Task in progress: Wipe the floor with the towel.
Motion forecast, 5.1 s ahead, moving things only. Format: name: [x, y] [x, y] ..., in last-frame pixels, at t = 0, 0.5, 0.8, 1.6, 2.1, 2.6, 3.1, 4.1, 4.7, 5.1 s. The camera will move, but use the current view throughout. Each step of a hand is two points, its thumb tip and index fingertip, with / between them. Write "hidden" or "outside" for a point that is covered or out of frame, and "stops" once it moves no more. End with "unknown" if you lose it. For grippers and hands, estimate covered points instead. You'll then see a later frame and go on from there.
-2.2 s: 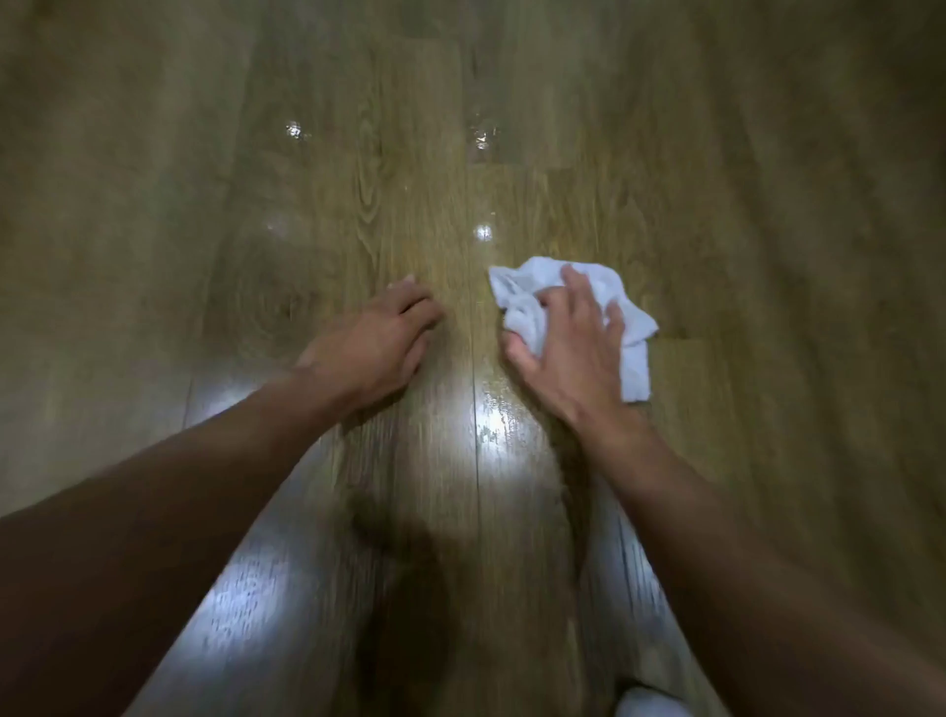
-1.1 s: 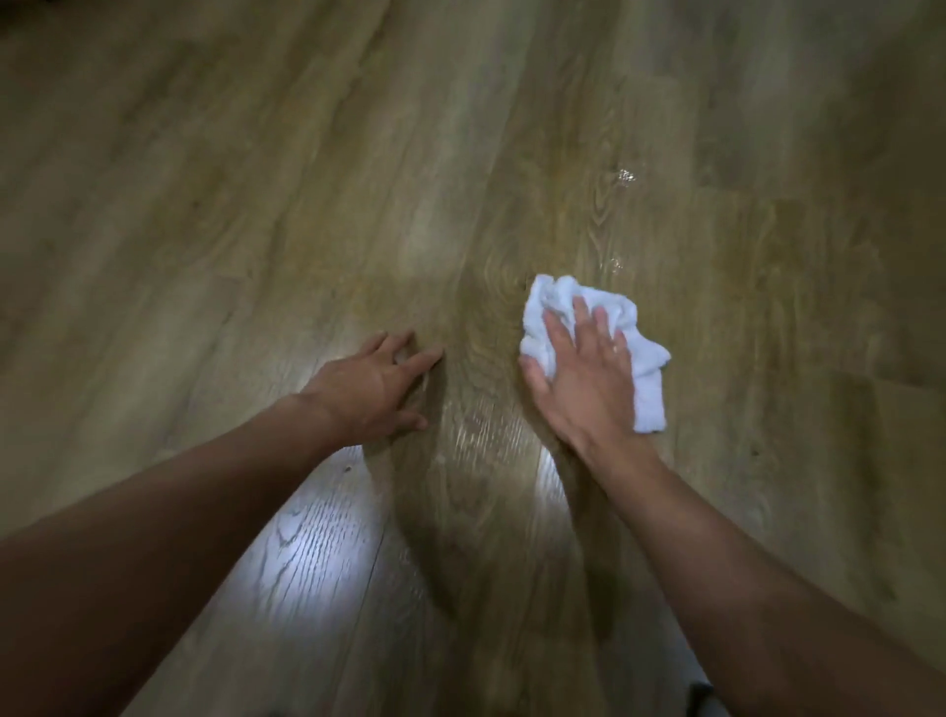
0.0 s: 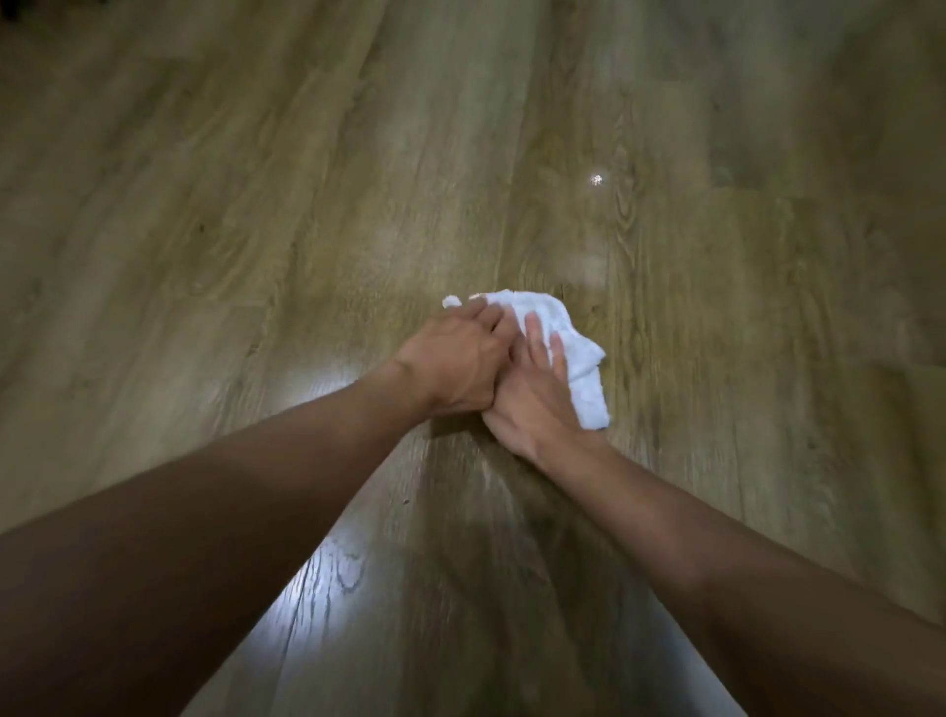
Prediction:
white towel: [532, 352] [520, 357] [511, 362] [371, 352] [345, 338] [276, 346] [239, 357] [186, 424] [260, 405] [195, 511]
left hand: [490, 361]/[492, 336] [481, 362]/[501, 317] [480, 368]/[493, 334] [330, 374]/[334, 327] [278, 358]/[285, 346] [179, 383]/[186, 350] [151, 384]/[173, 364] [45, 446]/[54, 406] [68, 464]/[83, 423] [80, 450]/[74, 416]
right hand: [480, 377]/[486, 313] [476, 392]/[492, 325] [467, 384]/[484, 330] [329, 396]/[334, 342] [307, 379]/[302, 326] [224, 382]/[244, 340] [197, 413]/[200, 366] [162, 490]/[144, 449] [225, 456]/[218, 402] [163, 588]/[150, 537]

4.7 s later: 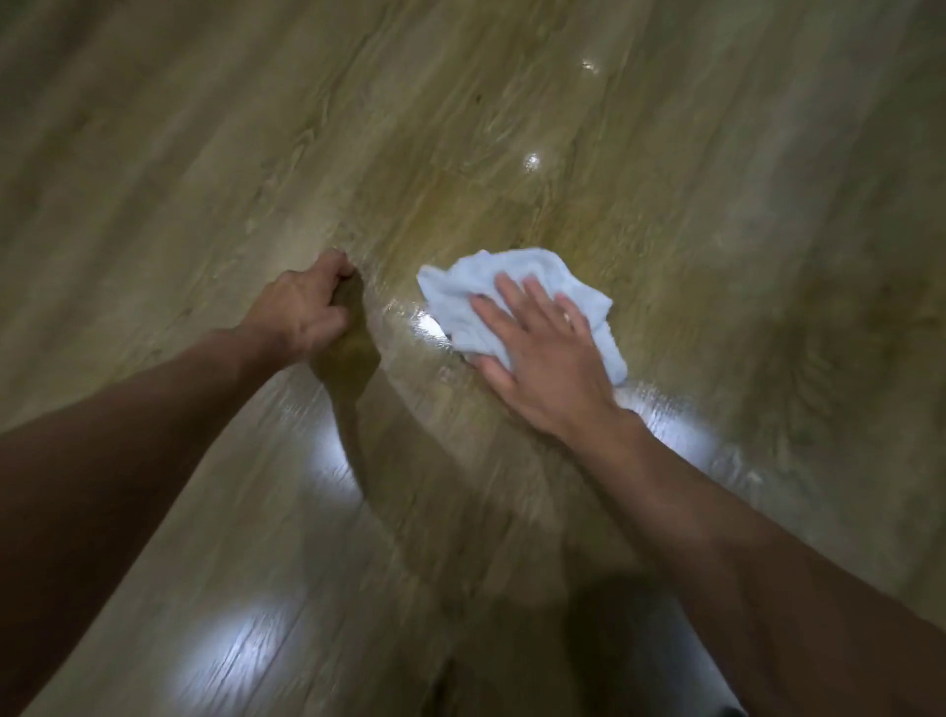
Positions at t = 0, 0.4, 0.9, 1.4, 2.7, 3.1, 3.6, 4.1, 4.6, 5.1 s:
white towel: [520, 313] [441, 396] [421, 421] [415, 404] [675, 483] [826, 533] [893, 573] [921, 621] outside outside
left hand: [342, 314]/[350, 278] [350, 303]/[342, 268] [357, 295]/[334, 257] [329, 305]/[340, 267] [496, 402]/[460, 353] [662, 519]/[693, 471] [770, 597]/[686, 504] [724, 619]/[720, 493] [708, 589]/[681, 493] outside/[925, 620]
right hand: [478, 354]/[477, 297] [409, 455]/[397, 405] [380, 468]/[383, 410] [365, 452]/[369, 395] [605, 494]/[627, 433] [751, 523]/[793, 468] [809, 552]/[857, 502] [838, 587]/[893, 547] [928, 647]/outside outside

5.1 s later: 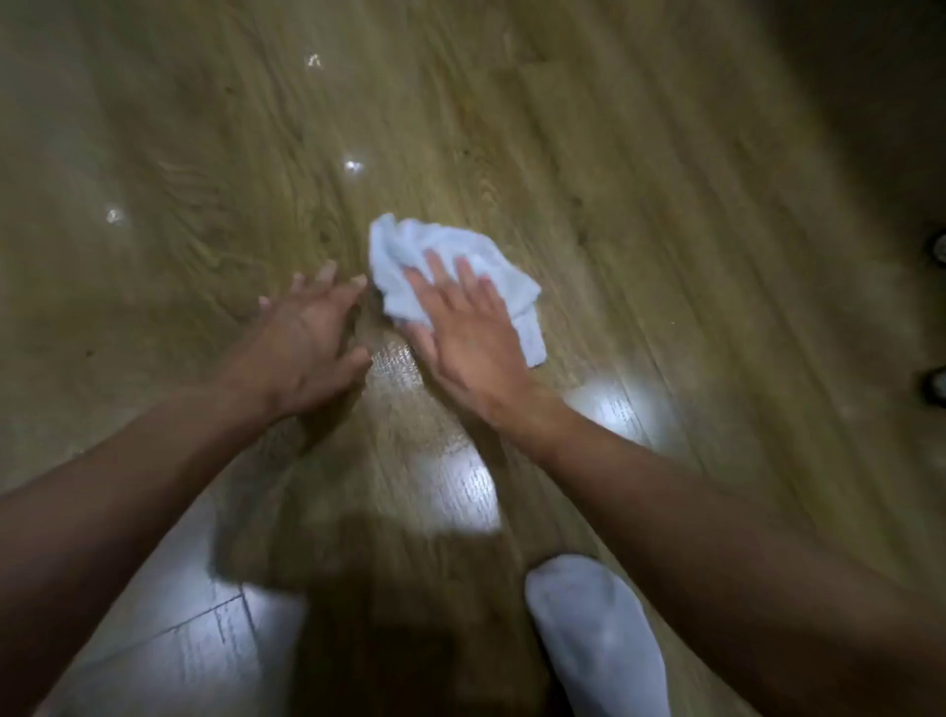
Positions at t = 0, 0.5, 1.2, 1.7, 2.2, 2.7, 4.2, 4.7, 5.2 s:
white towel: [454, 285] [502, 291] [648, 330] [620, 320] [641, 323] [628, 326] [725, 351] [635, 492] [658, 461]
left hand: [388, 351]/[361, 279] [409, 388]/[379, 277] [485, 375]/[481, 277] [484, 368]/[478, 271] [478, 366]/[483, 296] [534, 329]/[527, 285] [542, 397]/[531, 319] [476, 452]/[473, 371] [474, 465]/[478, 385]
right hand: [413, 317]/[417, 267] [463, 326]/[464, 278] [621, 358]/[618, 313] [591, 358]/[587, 312] [612, 354]/[609, 325] [577, 348]/[573, 303] [684, 342]/[704, 309] [612, 553]/[601, 482] [630, 502]/[622, 442]

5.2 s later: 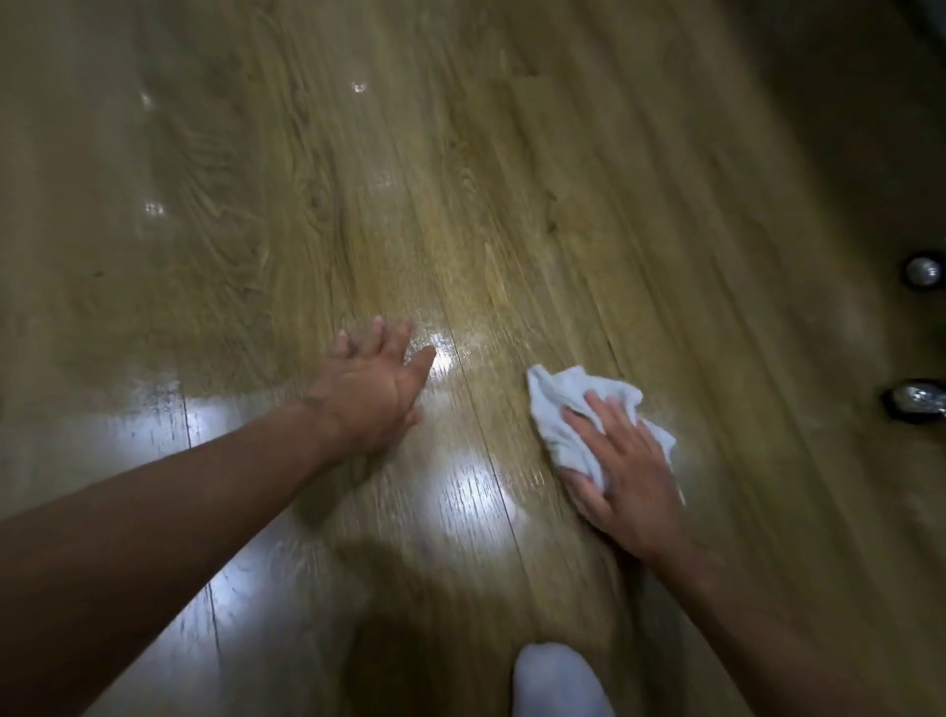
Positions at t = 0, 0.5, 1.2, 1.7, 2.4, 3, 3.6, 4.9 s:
white towel: [597, 429] [676, 424] [556, 412] [490, 401] [253, 464] [68, 542] outside outside
left hand: [422, 411]/[434, 342] [496, 441]/[508, 366] [403, 491]/[416, 396] [379, 464]/[377, 367] [167, 565]/[159, 491] outside outside outside
right hand: [567, 464]/[567, 410] [648, 445]/[651, 401] [520, 434]/[530, 384] [458, 430]/[463, 376] [207, 521]/[189, 454] [66, 619]/[23, 572] outside outside

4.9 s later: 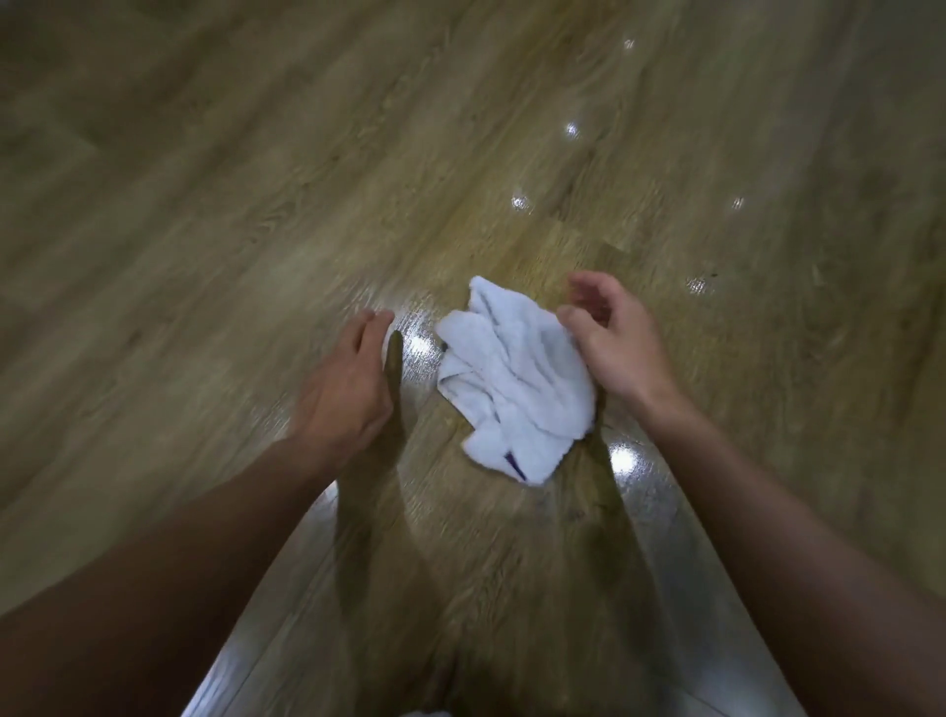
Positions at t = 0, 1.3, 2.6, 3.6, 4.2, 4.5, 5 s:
white towel: [516, 380] [489, 438] [757, 630] outside outside outside outside
left hand: [374, 365]/[388, 311] [432, 396]/[426, 372] [660, 500]/[682, 467] [733, 511]/[737, 472] [814, 583]/[822, 540] [875, 635]/[901, 596] [937, 702]/[917, 643]
right hand: [553, 304]/[562, 274] [467, 426]/[457, 369] [766, 607]/[743, 554] outside/[759, 674] outside/[910, 707] outside outside

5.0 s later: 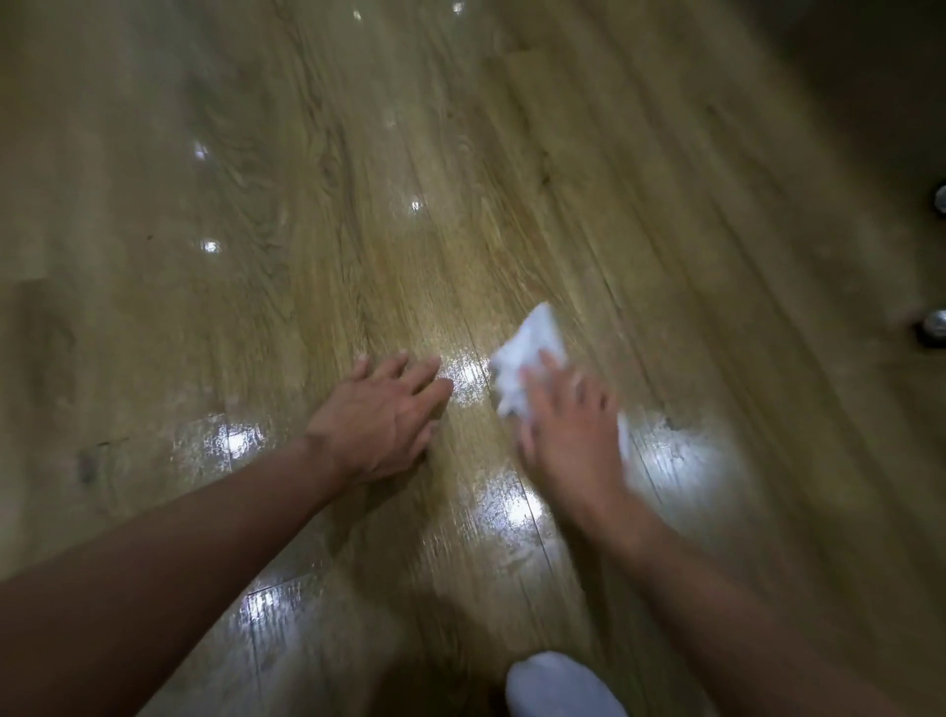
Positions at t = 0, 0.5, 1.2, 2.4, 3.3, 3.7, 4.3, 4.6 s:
white towel: [550, 387] [618, 342] [599, 480] [693, 372] [687, 306] [676, 265] [601, 263] [540, 276]
left hand: [442, 418]/[445, 385] [501, 385]/[491, 366] [567, 370]/[566, 344] [622, 383]/[623, 349] [610, 387]/[623, 341] [604, 369]/[611, 346] [466, 353]/[487, 304] [416, 298]/[423, 291]
right hand: [522, 411]/[531, 367] [585, 360]/[597, 324] [584, 517]/[570, 465] [695, 398]/[684, 363] [663, 331]/[667, 300] [653, 268]/[660, 245] [575, 272]/[585, 245] [546, 299]/[539, 271]

